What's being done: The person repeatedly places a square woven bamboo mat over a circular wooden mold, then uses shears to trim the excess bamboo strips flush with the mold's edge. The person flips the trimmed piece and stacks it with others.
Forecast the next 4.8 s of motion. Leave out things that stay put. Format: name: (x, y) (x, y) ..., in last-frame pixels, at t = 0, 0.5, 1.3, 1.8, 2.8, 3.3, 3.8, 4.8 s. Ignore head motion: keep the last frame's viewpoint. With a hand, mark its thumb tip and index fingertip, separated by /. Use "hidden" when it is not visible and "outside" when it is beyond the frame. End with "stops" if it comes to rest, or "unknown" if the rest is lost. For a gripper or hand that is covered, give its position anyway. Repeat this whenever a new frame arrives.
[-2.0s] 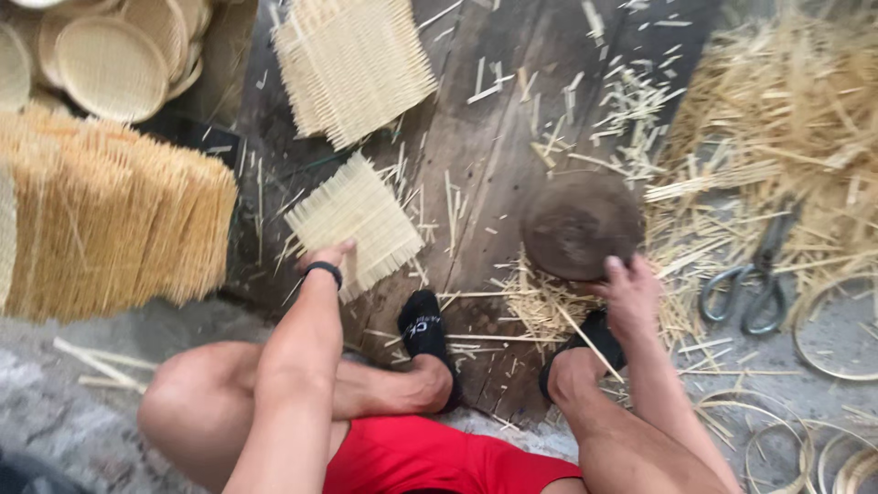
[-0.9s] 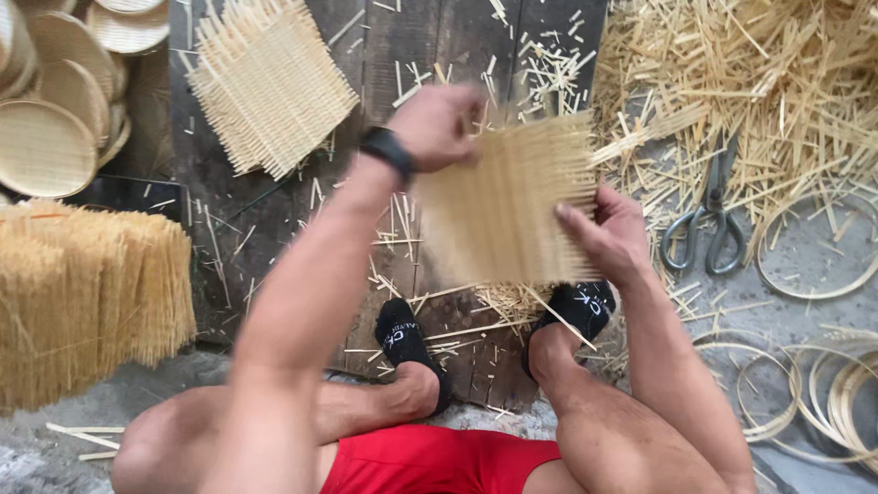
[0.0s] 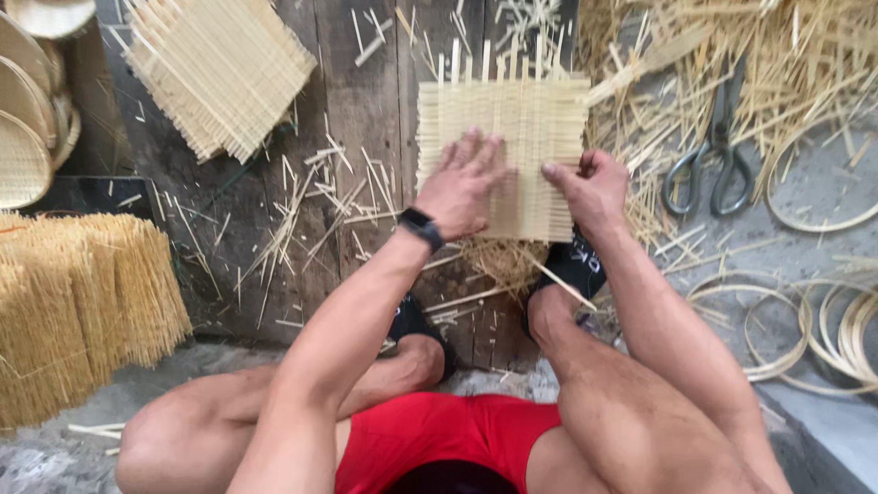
thin bamboo hoop: (827, 173) (827, 173) (564, 164) (547, 191) (493, 161) (495, 152) stops
left hand: (482, 212)/(503, 149) (476, 238)/(503, 187) (497, 134)/(520, 143) (437, 185)/(455, 210) (402, 141)/(420, 162) (429, 167)/(423, 141) (432, 167)/(423, 154) (432, 169)/(424, 158)
right hand: (547, 168)/(562, 162) (691, 179)/(709, 177) (654, 322)/(697, 305) (644, 207)/(607, 230) (592, 190)/(567, 196) (552, 172)/(557, 166) (550, 166)/(555, 159) (552, 162)/(562, 154)

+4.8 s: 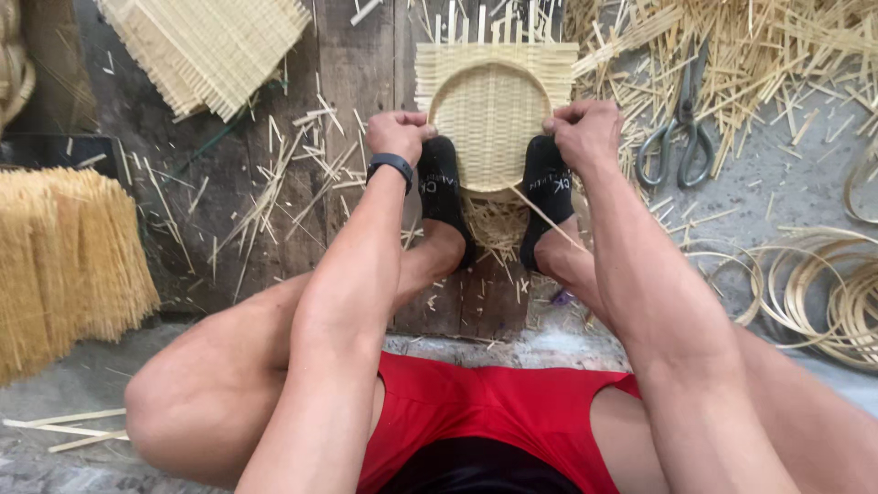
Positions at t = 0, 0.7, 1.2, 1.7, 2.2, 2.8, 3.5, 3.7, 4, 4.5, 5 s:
square woven bamboo mat: (492, 121) (513, 112) (495, 130) (494, 132) (485, 130) (502, 118) (498, 128) (499, 134) stops
round dark wooden mold: hidden hidden hidden hidden (479, 126) (498, 120) (497, 129) (498, 136) stops
large metal shears: (683, 122) (683, 122) (683, 122) (683, 122) (673, 113) (663, 164) (608, 163) (613, 146) (586, 157) (585, 157) (590, 141)
left hand: (431, 129)/(423, 118) (492, 70)/(497, 62) (491, 63)/(488, 69) (500, 85)/(491, 57) (447, 181)/(462, 171) (516, 168)/(523, 99) (511, 172)/(513, 108) (502, 181)/(518, 121) (507, 176)/(518, 117) (535, 165)/(511, 100) (521, 177)/(523, 108)
right hand: (549, 119)/(559, 112) (462, 179)/(456, 132) (510, 66)/(509, 68) (683, 40)/(698, 74) (650, 152)/(686, 134) (632, 185)/(637, 190) (586, 180)/(607, 184) (572, 153)/(568, 171) (563, 172)/(572, 193) (593, 175)/(619, 177) (609, 149)/(625, 152)

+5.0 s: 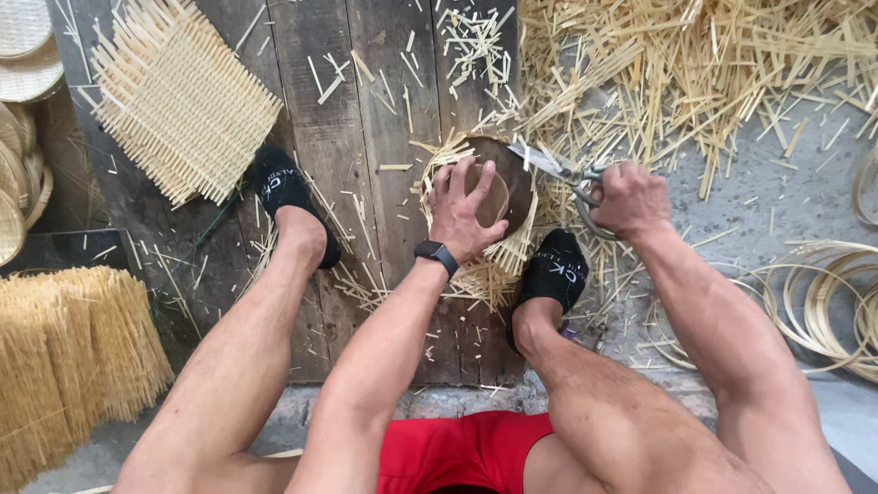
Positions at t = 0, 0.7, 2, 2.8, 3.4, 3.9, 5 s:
large metal shears: (573, 178) (559, 170) (546, 173) (549, 177) (560, 180) (560, 179) (621, 149)
left hand: (504, 227)/(494, 164) (500, 223)/(479, 159) (503, 230)/(487, 169) (504, 233)/(484, 166) (494, 242)/(507, 185) (492, 245)/(500, 182) (498, 252)/(509, 195)
right hand: (594, 185)/(612, 186) (574, 188)/(601, 182) (567, 183)/(595, 178) (564, 193)/(596, 181) (588, 182)/(598, 187) (597, 188)/(605, 187) (616, 184)/(647, 183)

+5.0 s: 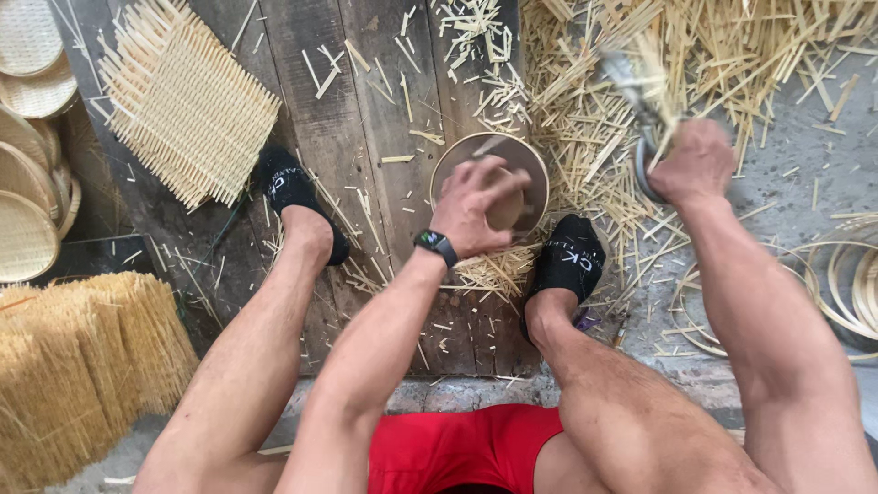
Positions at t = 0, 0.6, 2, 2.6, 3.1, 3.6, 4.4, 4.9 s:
square woven bamboo mat: (490, 189) (495, 195) (489, 186) (513, 162) (464, 205) hidden hidden hidden
round dark wooden mold: (490, 189) (495, 198) (489, 184) (525, 175) (577, 187) (541, 187) (478, 175) (478, 175)
large metal shears: (645, 117) (674, 132) stops
thin bamboo hoop: (490, 189) (495, 195) (489, 186) (513, 162) (464, 205) hidden hidden hidden
square woven bamboo mat: (189, 110) (189, 110) (189, 110) (189, 110) (189, 110) (189, 110) (179, 95) (360, 102)
left hand: (512, 237)/(520, 175) (482, 134)/(470, 133) (467, 214)/(467, 212) (486, 199)/(487, 169) (415, 181)/(416, 192) (486, 160)/(491, 176) (248, 153)/(245, 135) (383, 186)/(398, 159)
right hand: (643, 156)/(678, 152) (537, 172)/(539, 177) (531, 209)/(530, 214) (513, 198)/(543, 159) (627, 188)/(584, 171) (584, 185)/(547, 172) (547, 218)/(538, 217) (569, 159)/(538, 167)

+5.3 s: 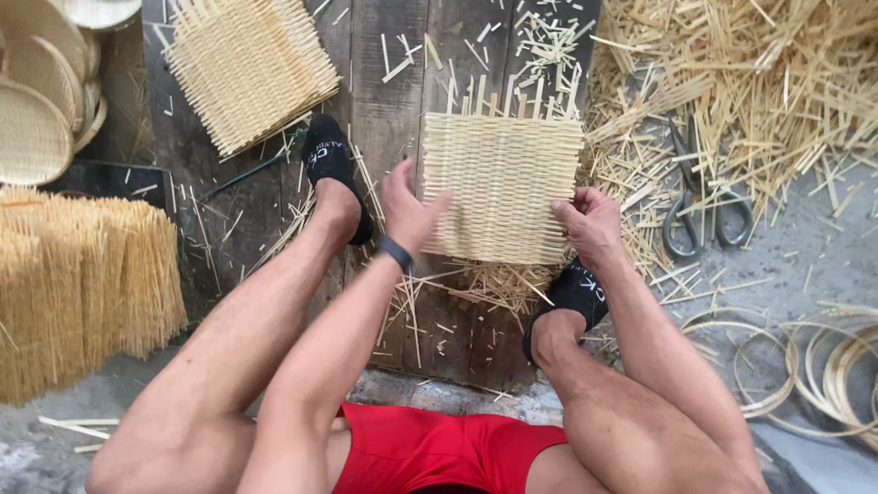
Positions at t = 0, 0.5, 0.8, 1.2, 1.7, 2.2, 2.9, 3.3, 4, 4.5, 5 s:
square woven bamboo mat: (499, 187) (499, 204) stops
thin bamboo hoop: hidden hidden (808, 411) (802, 405) (757, 269) (688, 220) (594, 341) (559, 269) (518, 211) (535, 185) (535, 170)
thin bamboo hoop: hidden hidden (716, 377) (705, 367) (802, 262) (814, 236) stops
left hand: (448, 197)/(421, 165) (428, 210)/(419, 187) (372, 184)/(331, 164) (357, 182)/(319, 160) (368, 177)/(328, 147) (595, 161)/(630, 165) (548, 132)/(542, 228) (494, 136)/(536, 189) (458, 122)/(460, 150) (427, 134)/(459, 157) (429, 139)/(450, 172)
right hand: (554, 203)/(558, 197) (577, 233)/(591, 221) (725, 367)/(766, 370) (769, 358)/(766, 359) (855, 300)/(824, 324) (640, 304)/(681, 294) (553, 225)/(571, 217) (558, 171)/(579, 148) (626, 138)/(596, 177) (662, 123)/(628, 162) (658, 128)/(611, 154)

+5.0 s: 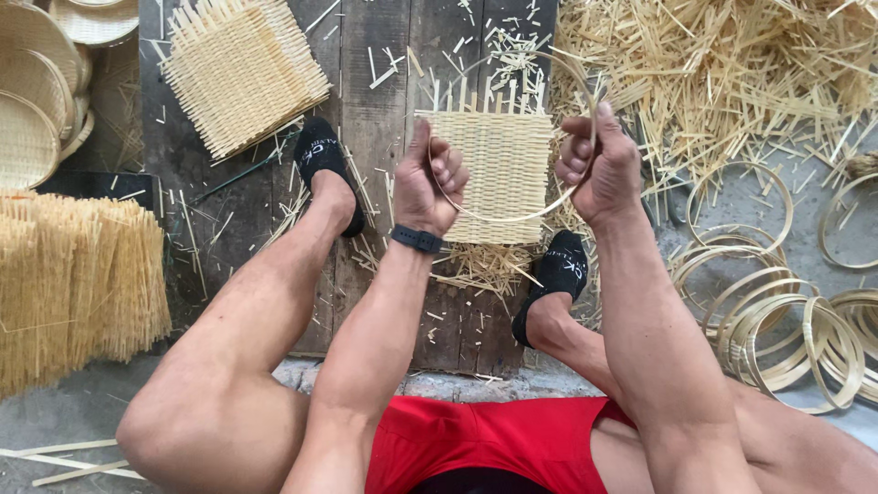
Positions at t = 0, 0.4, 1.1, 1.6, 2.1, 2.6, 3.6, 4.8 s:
thin bamboo hoop: (512, 137) (505, 180) (482, 181) (480, 180) (481, 184) (481, 184) (486, 184) hidden
left hand: (420, 120)/(438, 148) (444, 120)/(443, 153) (427, 176)/(422, 164) (427, 177)/(419, 169) (429, 177)/(422, 170) (429, 180)/(423, 173) (489, 138)/(486, 137) (460, 245)/(469, 234)
right hand: (606, 105)/(572, 130) (580, 121)/(566, 152) (534, 178)/(540, 169) (533, 175)/(538, 169) (531, 181)/(539, 174) (532, 182)/(539, 175) (504, 177)/(486, 148) (632, 221)/(651, 206)

